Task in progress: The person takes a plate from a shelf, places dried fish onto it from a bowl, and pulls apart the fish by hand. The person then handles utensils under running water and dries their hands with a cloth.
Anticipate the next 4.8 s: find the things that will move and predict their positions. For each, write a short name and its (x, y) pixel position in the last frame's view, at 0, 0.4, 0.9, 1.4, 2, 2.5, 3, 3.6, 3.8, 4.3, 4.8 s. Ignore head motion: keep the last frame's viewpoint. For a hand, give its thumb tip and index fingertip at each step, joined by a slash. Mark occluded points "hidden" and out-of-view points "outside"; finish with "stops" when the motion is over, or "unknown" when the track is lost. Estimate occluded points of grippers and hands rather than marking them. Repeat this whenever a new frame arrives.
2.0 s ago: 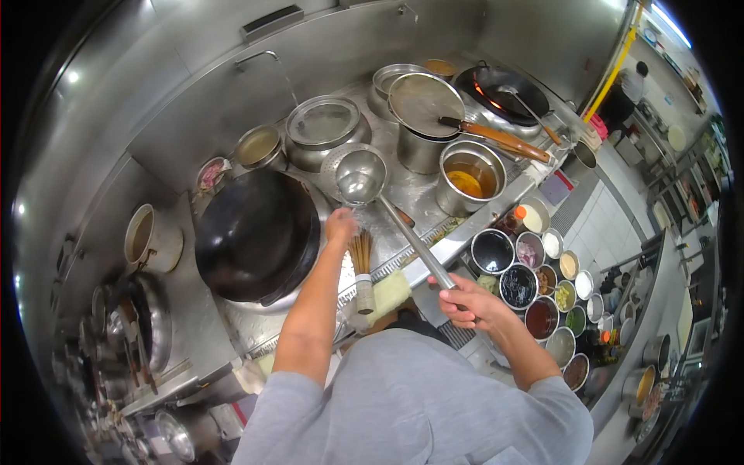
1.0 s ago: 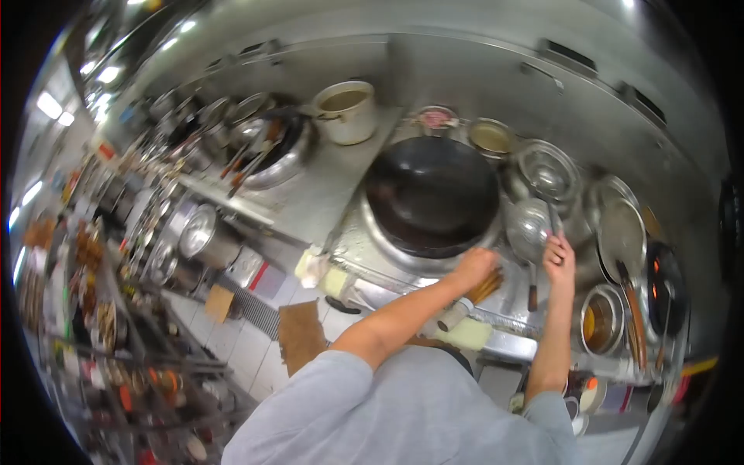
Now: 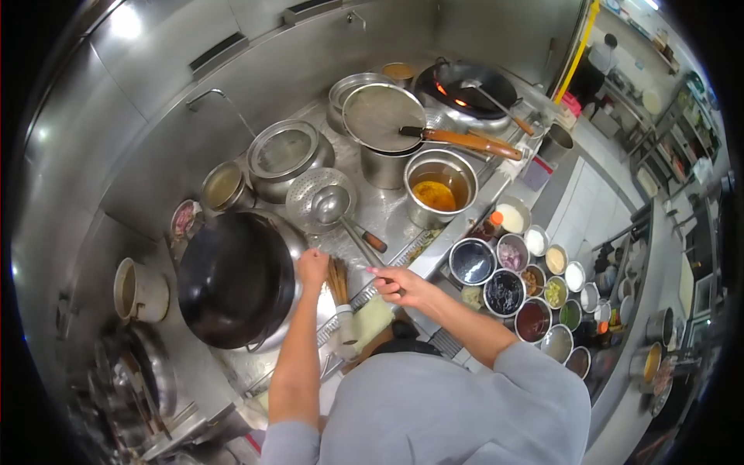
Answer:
long-handled steel ladle: (352, 232) (328, 234) (311, 249) (312, 246) (303, 160) (303, 174) (353, 226) (330, 236) (330, 236) (320, 248) (350, 256)
left hand: (327, 251)/(324, 255) (328, 254)/(341, 257) (328, 308)/(319, 291) (330, 301)/(323, 291) (298, 308)/(307, 313) (297, 275)/(294, 281) (318, 231)/(316, 229) (336, 256)/(345, 259) (338, 263)/(341, 264) (347, 302)/(329, 289) (336, 370)/(332, 364)
right hand: (377, 268)/(371, 268) (360, 248)/(357, 250) (337, 220)/(336, 218) (314, 229)/(313, 233) (303, 179)/(304, 176) (307, 178)/(312, 183) (372, 245)/(374, 244) (347, 244)/(348, 242) (351, 230)/(350, 230) (329, 214)/(324, 216) (337, 236)/(335, 223)

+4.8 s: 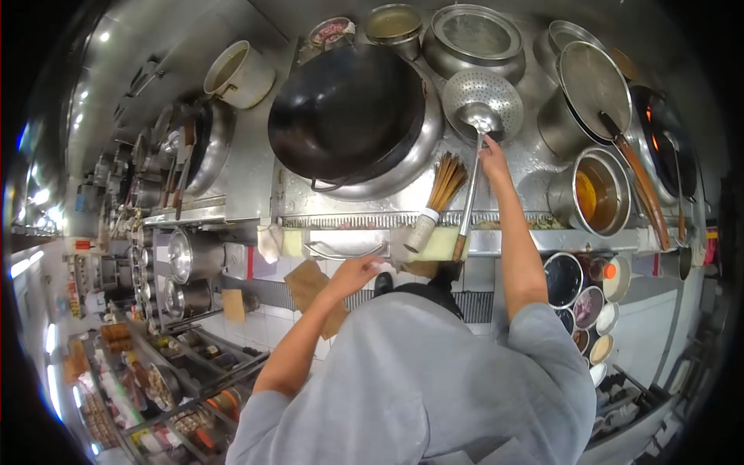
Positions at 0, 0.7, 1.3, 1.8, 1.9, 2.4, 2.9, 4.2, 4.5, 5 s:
thin beige cloth: hidden (340, 263) (364, 277) (358, 280) (357, 283) (369, 281) hidden hidden hidden hidden
white paper tissue: hidden hidden hidden hidden hidden hidden hidden (481, 427) (457, 446) outside
left hand: (379, 267)/(380, 258) (333, 271)/(340, 265) (353, 283)/(363, 288) (367, 293)/(374, 298) (363, 293)/(366, 292) (383, 333)/(385, 329) (451, 334)/(457, 331) (480, 431)/(497, 423) (462, 448)/(473, 448) outside
right hand: (480, 148)/(486, 135) (409, 305)/(418, 289) (346, 278)/(355, 272) (356, 317)/(356, 308) (378, 322)/(383, 307) (443, 418)/(445, 416) (424, 416)/(432, 413) (470, 435)/(479, 429) (455, 454)/(460, 452) outside

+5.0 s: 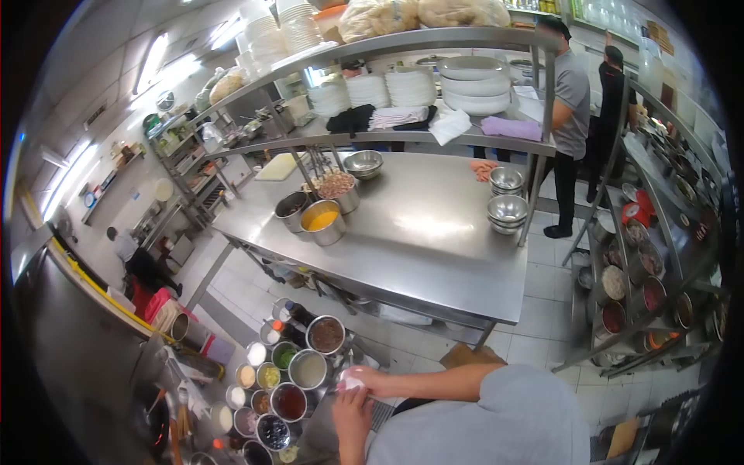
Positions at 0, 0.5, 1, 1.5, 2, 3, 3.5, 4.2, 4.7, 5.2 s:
white paper tissue: (351, 380) (338, 424) (313, 432) (299, 391) (314, 401) (303, 419) (283, 424) (274, 383) (298, 394) (316, 374)
left hand: (366, 395)/(359, 392) (298, 393)/(295, 389) (325, 409)/(318, 396) (339, 408)/(316, 394) (303, 402)/(287, 392) (278, 410)/(277, 392) (289, 413)/(266, 413) (278, 409)/(274, 395) (305, 403)/(298, 391) (306, 394)/(310, 379)
right hand: (345, 368)/(339, 374) (316, 398)/(310, 411) (307, 394)/(302, 404) (301, 370)/(295, 382) (308, 391)/(306, 405) (284, 404)/(272, 416) (289, 422)/(279, 426) (263, 389)/(263, 389) (300, 413)/(289, 411) (284, 401)/(264, 385)

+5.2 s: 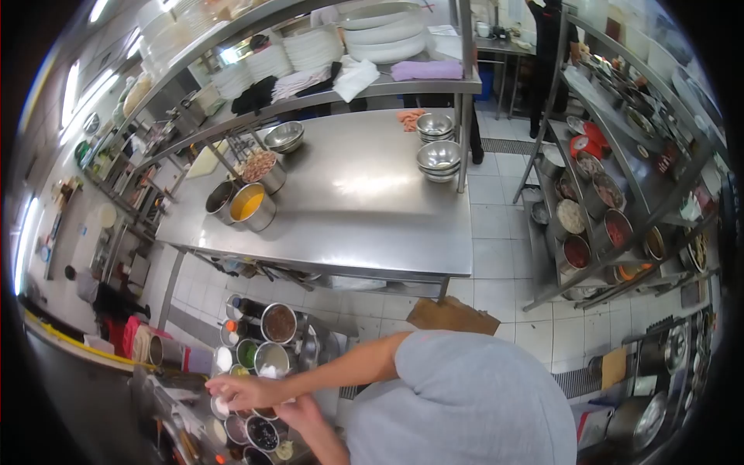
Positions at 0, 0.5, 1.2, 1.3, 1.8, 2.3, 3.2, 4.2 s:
white paper tissue: (267, 373) (254, 368) (233, 359) (233, 352) (266, 401) (272, 432) (305, 394) hidden
left hand: (264, 395)/(263, 380) (256, 394)/(249, 385) (258, 385)/(248, 374) (268, 383)/(255, 372) (235, 384)/(214, 383) (280, 392)/(268, 386) (297, 385)/(288, 377) (316, 367)/(313, 367)
right hand: (238, 412)/(218, 400) (248, 401)/(222, 388) (237, 361)/(233, 378) (237, 352)/(234, 366) (251, 387)/(247, 400) (264, 416)/(260, 404) (271, 396)/(273, 406) (271, 408)/(275, 409)

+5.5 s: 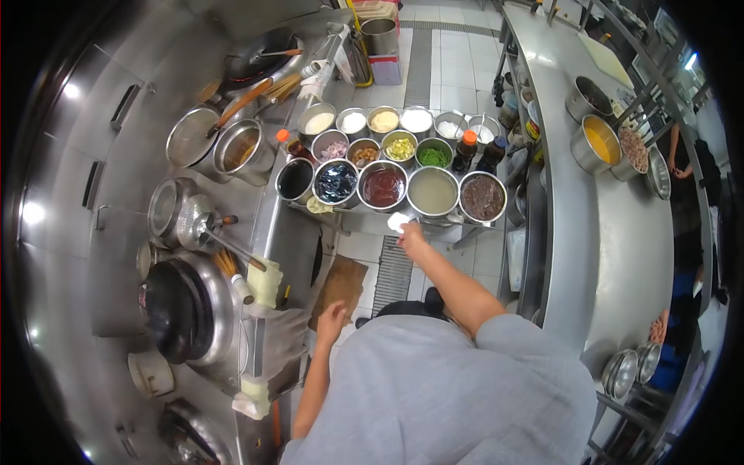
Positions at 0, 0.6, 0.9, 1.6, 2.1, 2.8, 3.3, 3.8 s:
left hand: (346, 310)/(344, 304) (309, 365)/(313, 363) (182, 365)/(183, 364) (162, 452)/(136, 436) (300, 340)/(298, 333) (323, 358)/(321, 355) (326, 370)/(324, 368) (295, 371)/(294, 368)
right hand: (400, 220)/(402, 221) (363, 242)/(361, 243) (196, 331)/(194, 339) (112, 415)/(112, 405) (389, 278)/(389, 274) (368, 261)/(364, 256) (394, 271)/(393, 269) (359, 260)/(356, 251)

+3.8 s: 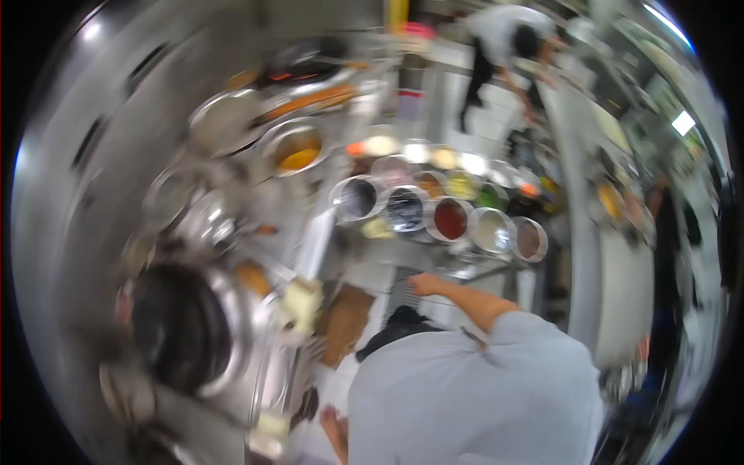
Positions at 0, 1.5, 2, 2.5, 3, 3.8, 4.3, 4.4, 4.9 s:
left hand: (331, 405)/(328, 402) (225, 277)/(212, 280) (184, 227)/(195, 224) (212, 263)/(217, 269) (214, 269)/(212, 267) (432, 403)/(434, 402) (477, 359)/(476, 361) (473, 369)/(471, 370) (405, 439)/(399, 443)
right hand: (413, 289)/(408, 280) (171, 202)/(172, 202) (192, 228)/(195, 231) (182, 197)/(182, 197) (197, 248)/(198, 248) (292, 375)/(288, 380) (348, 307)/(338, 298) (335, 323)/(328, 316) (331, 362)/(328, 363)

